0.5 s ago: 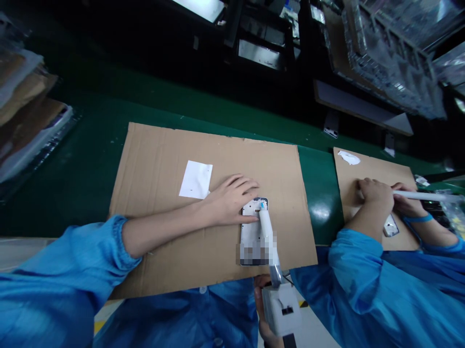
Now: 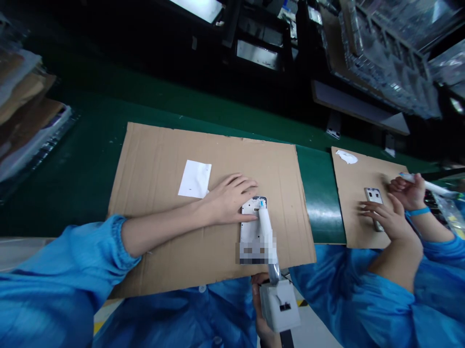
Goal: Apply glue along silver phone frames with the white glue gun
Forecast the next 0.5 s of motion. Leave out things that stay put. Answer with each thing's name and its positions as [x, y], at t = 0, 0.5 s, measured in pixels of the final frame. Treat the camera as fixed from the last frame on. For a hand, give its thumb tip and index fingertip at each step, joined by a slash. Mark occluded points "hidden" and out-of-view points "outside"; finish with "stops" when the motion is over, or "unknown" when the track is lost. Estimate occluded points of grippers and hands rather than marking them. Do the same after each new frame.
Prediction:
right hand: [398, 179]/[376, 176] [384, 160]/[372, 160]

